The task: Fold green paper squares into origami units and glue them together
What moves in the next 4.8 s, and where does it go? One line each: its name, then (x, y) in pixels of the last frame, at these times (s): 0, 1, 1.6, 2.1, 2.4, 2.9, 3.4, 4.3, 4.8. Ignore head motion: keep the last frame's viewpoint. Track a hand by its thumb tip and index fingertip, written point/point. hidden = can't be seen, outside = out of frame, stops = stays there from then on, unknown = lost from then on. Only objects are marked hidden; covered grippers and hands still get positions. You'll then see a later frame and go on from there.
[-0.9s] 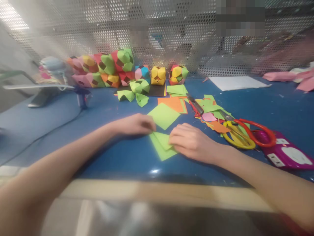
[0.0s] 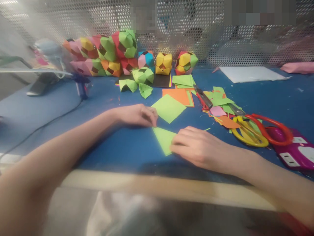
green paper square: (166, 140) (166, 140) (165, 140) (170, 143) (174, 142) (173, 142) (170, 116) (177, 128) (179, 121)
left hand: (154, 127)/(156, 130) (154, 127)/(156, 127) (156, 126)/(159, 127) (162, 135)/(158, 138) (166, 137)/(160, 136) (167, 135)/(163, 134) (158, 112)/(160, 116) (167, 116)/(164, 121) (170, 116)/(165, 119)
right hand: (178, 147)/(180, 155) (178, 154)/(183, 158) (177, 149)/(177, 152) (188, 145)/(179, 145) (208, 145)/(214, 155) (185, 127)/(182, 129) (188, 108)/(189, 103) (191, 104)/(188, 114) (183, 115)/(196, 124)

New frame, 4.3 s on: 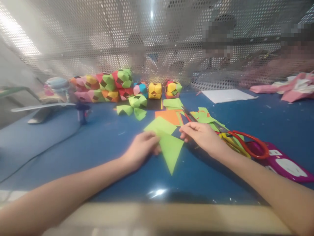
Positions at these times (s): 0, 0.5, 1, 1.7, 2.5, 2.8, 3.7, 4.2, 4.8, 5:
green paper square: (170, 149) (172, 143) (172, 145) (171, 152) (167, 158) (168, 156) stops
left hand: (160, 138)/(159, 143) (163, 139)/(159, 142) (163, 143)/(163, 142) (158, 143)/(162, 140) (153, 146)/(156, 148) (152, 147)/(155, 149) (148, 149)/(154, 151) (148, 148)/(153, 151) (154, 148)/(152, 149) (154, 147)/(151, 149)
right hand: (180, 127)/(179, 135) (174, 137)/(186, 145) (170, 143)/(186, 151) (173, 144)/(172, 139) (177, 150)/(173, 153) (173, 148)/(170, 150) (175, 160)/(178, 166) (177, 163)/(180, 168) stops

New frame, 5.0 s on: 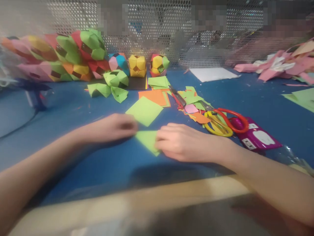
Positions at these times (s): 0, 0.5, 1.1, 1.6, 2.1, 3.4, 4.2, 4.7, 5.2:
green paper square: (150, 140) (151, 142) (152, 141) (152, 142) (151, 142) (156, 140) (155, 142) (152, 140) (157, 141)
left hand: (136, 132)/(133, 135) (136, 133)/(135, 136) (136, 133)/(135, 136) (136, 132)/(135, 136) (135, 133)/(137, 134) (158, 152)/(150, 155) (153, 152)/(150, 153) (150, 152)/(155, 148) (155, 153)/(143, 147)
right hand: (161, 147)/(166, 151) (162, 147)/(167, 152) (164, 148)/(169, 155) (165, 150)/(169, 156) (165, 149)/(169, 156) (161, 146)/(168, 152) (161, 144)/(154, 139) (176, 146)/(159, 134) (187, 145)/(175, 140)

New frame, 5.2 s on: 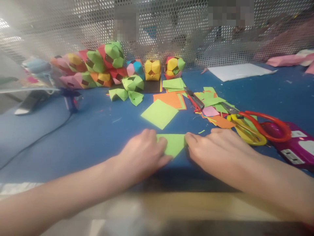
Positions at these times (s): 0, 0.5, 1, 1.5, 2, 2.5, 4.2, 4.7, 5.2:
green paper square: (172, 144) (171, 144) (167, 138) (148, 129) (116, 132) (120, 126) (113, 133) stops
left hand: (169, 155)/(157, 149) (165, 149)/(155, 147) (153, 129)/(150, 135) (109, 140)/(115, 141) (58, 173)/(73, 168) (43, 170)/(54, 167) unknown
right hand: (204, 149)/(191, 143) (196, 140)/(194, 144) (175, 131)/(183, 137) (155, 129)/(163, 131) (122, 131)/(125, 131) (129, 126)/(128, 125) (123, 129)/(122, 130) (121, 131)/(118, 132) (121, 131)/(121, 132)

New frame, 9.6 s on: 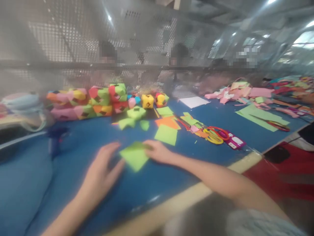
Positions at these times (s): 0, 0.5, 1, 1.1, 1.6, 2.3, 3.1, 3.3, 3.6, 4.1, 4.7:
green paper square: (135, 155) (125, 155) (127, 161) (128, 162) (128, 162) (127, 157) (131, 154) (132, 156) (132, 159) (134, 165) (138, 164)
left hand: (121, 159)/(122, 141) (112, 156)/(116, 149) (119, 164)/(122, 162) (120, 165)/(123, 162) (124, 164)/(129, 158) (122, 159)/(125, 149) (118, 156)/(120, 150) (120, 158)/(124, 149) (120, 161)/(127, 147) (121, 163)/(131, 153) (122, 163)/(130, 153)
right hand: (146, 151)/(140, 148) (133, 152)/(129, 149) (132, 158)/(131, 157) (133, 159)/(131, 158) (133, 157)/(130, 156) (137, 150)/(136, 140) (137, 156)/(132, 146) (139, 156)/(132, 149) (139, 155)/(130, 149) (142, 156)/(133, 157) (150, 157)/(143, 160)

